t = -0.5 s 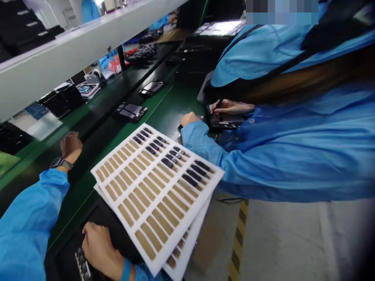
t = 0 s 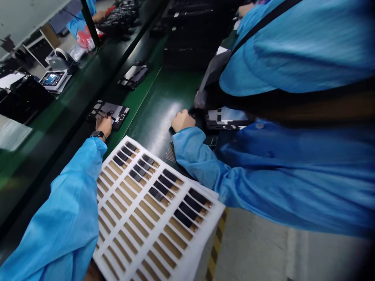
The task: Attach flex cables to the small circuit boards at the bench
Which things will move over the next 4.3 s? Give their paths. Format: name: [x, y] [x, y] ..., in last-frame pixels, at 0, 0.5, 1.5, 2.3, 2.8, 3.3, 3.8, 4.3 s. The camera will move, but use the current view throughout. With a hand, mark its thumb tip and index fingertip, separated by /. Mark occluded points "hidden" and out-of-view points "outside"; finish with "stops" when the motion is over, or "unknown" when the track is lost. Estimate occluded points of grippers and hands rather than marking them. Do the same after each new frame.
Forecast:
left hand: [109, 122]/[112, 118] [75, 186]/[79, 181] outside unknown

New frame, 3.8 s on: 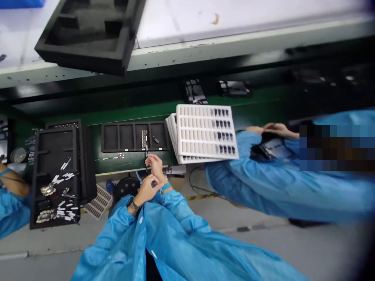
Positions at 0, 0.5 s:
left hand: [165, 184]/[160, 187] [186, 203]/[179, 205]
right hand: [149, 157]/[148, 157] [154, 165]/[153, 166]

